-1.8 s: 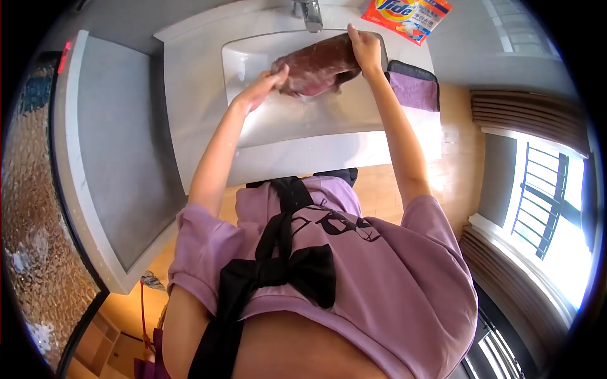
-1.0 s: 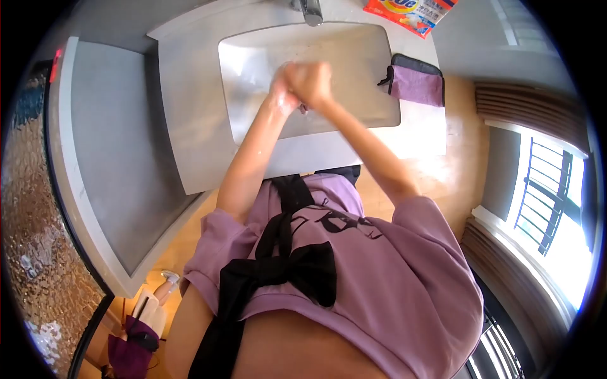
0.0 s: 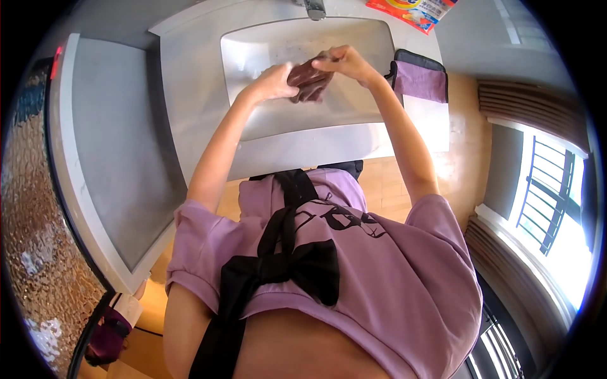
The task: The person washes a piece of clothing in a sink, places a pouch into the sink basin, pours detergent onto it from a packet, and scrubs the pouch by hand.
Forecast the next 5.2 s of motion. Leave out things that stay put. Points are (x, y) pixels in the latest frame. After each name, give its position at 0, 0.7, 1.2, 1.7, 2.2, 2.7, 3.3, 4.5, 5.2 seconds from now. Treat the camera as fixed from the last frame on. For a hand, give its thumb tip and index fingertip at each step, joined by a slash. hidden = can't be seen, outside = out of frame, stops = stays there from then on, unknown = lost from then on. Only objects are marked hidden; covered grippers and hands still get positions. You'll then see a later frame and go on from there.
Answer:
brown cloth: (309, 80) (303, 98) (300, 72) (319, 82) (314, 83) (308, 72) (294, 73) (299, 87) (305, 72)
left hand: (303, 90)/(297, 75) (291, 62)/(305, 64) (297, 57)/(300, 68) (317, 55)/(321, 66) (300, 98)/(293, 91) (277, 78)/(281, 87) (292, 60)/(301, 67) (301, 59)/(306, 69) (306, 93)/(299, 70)
right hand: (314, 72)/(323, 73) (293, 62)/(300, 73) (290, 78)/(294, 83) (318, 41)/(319, 53) (309, 74)/(314, 77) (336, 43)/(335, 54) (281, 79)/(288, 81) (297, 52)/(303, 58) (307, 47)/(306, 58)

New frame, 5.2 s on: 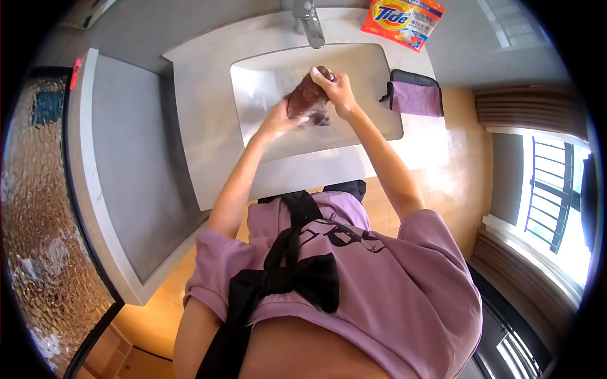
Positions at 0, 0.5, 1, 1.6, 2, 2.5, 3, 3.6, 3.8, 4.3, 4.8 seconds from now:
brown cloth: (309, 97) (299, 111) (309, 112) (316, 110) (338, 79) (301, 103) (315, 112) (313, 110) (308, 119) (311, 104) (294, 98)
left hand: (311, 116)/(304, 95) (278, 96)/(298, 98) (304, 84)/(313, 91) (312, 80)/(317, 92) (323, 120)/(317, 114) (287, 89)/(308, 99) (299, 84)/(316, 90) (311, 89)/(323, 96) (303, 86)/(312, 92) (315, 121)/(309, 115) (291, 89)/(302, 88)
right hand: (310, 74)/(310, 84) (310, 86)/(311, 104) (301, 85)/(308, 97) (313, 74)/(319, 86) (360, 47)/(351, 56) (299, 113)/(303, 109) (306, 84)/(311, 93) (308, 75)/(314, 85) (305, 92)/(305, 89) (321, 75)/(319, 83) (281, 117)/(285, 114)

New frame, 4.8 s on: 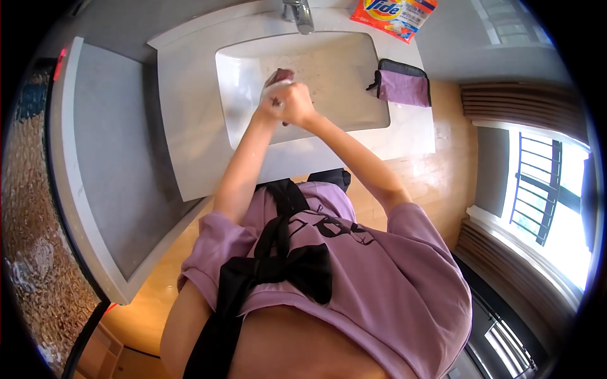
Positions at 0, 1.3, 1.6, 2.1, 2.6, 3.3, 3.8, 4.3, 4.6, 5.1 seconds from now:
brown cloth: (281, 83) (288, 107) (285, 105) (289, 93) (284, 95) (291, 99) (307, 90) (304, 87) stops
left hand: (278, 75)/(289, 74) (308, 87)/(307, 101) (296, 122)/(296, 117) (266, 92)/(277, 104) (282, 74)/(296, 76) (289, 78)/(294, 83) (313, 96)/(313, 106) (291, 75)/(300, 74) (294, 68)/(292, 75) (301, 80)/(296, 85)
right hand: (267, 102)/(271, 98) (310, 70)/(278, 88) (279, 85)/(275, 99) (325, 48)/(310, 56) (279, 81)/(290, 84) (286, 81)/(293, 82) (313, 81)/(300, 81) (308, 76)/(304, 69) (306, 70)/(301, 78) (307, 71)/(305, 79)

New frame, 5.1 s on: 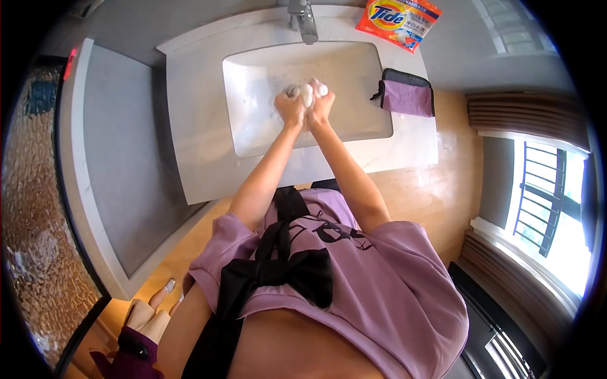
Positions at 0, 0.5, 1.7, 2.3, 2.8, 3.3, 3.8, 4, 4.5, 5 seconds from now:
brown cloth: (303, 93) (308, 101) (317, 70) (311, 89) (308, 69) (304, 80) (305, 82) (312, 74) (310, 79) (308, 88)
left hand: (304, 89)/(300, 94) (303, 76)/(306, 91) (281, 87)/(273, 79) (266, 81)/(262, 83) (272, 54)/(277, 56) (288, 63)/(302, 58) (294, 72)/(289, 71) (297, 61)/(302, 63) (327, 98)/(324, 95) (288, 72)/(326, 89)
right hand: (310, 80)/(308, 88) (320, 78)/(312, 87) (375, 37)/(364, 51) (358, 77)/(361, 80) (354, 48)/(347, 47) (314, 71)/(303, 52) (334, 66)/(325, 59) (324, 60)/(319, 58) (318, 58)/(310, 46) (325, 62)/(318, 54)

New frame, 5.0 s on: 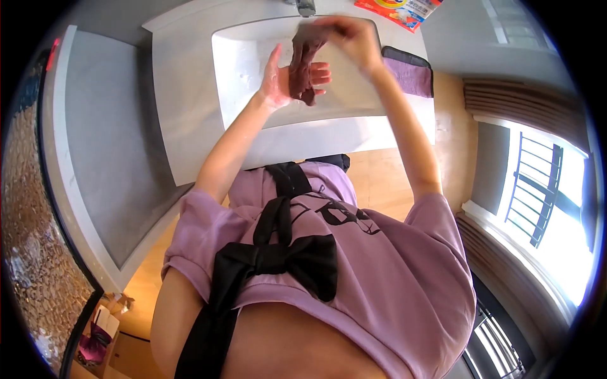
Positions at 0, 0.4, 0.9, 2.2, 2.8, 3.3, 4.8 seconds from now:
brown cloth: (303, 61) (294, 83) (304, 69) (298, 68) (288, 73) (301, 65) (290, 62)
left hand: (282, 44)/(323, 62) (308, 76)/(308, 81) (295, 65)/(291, 64) (306, 78)/(292, 74) (281, 69)/(278, 69) (301, 56)/(299, 54) (277, 52)/(279, 61)
right hand: (323, 33)/(316, 25) (323, 88)/(308, 63) (304, 74)/(307, 70) (307, 60)/(295, 51) (292, 79)/(294, 76) (285, 74)/(296, 77) (287, 41)/(280, 52)

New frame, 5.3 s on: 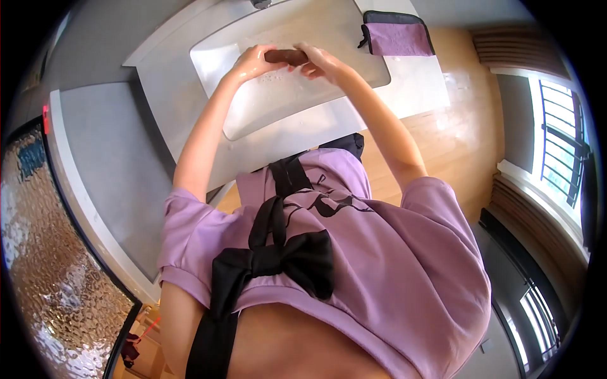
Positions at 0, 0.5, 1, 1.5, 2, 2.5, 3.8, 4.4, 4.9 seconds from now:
brown cloth: (285, 58) (275, 72) (286, 66) (206, 68) (175, 96) stops
purple cloth pouch with black trim: (397, 35) (397, 35) (397, 35) (397, 35) (397, 35) (395, 35) (359, 32) (333, 58) (344, 60)
left hand: (282, 64)/(277, 56) (275, 79)/(275, 80) (282, 81)/(273, 60) (206, 82)/(200, 76) (182, 108)/(169, 103) (312, 44)/(315, 38) (359, 10)/outside (346, 29)/(353, 16) (317, 53)/(301, 46)
right hand: (295, 48)/(289, 62) (306, 71)/(308, 73) (287, 64)/(286, 63) (283, 60)/(278, 61) (353, 56)/(350, 51) (409, 34)/(420, 19) (374, 20)/(369, 10) (374, 51)/(374, 44) (378, 35)/(383, 30)

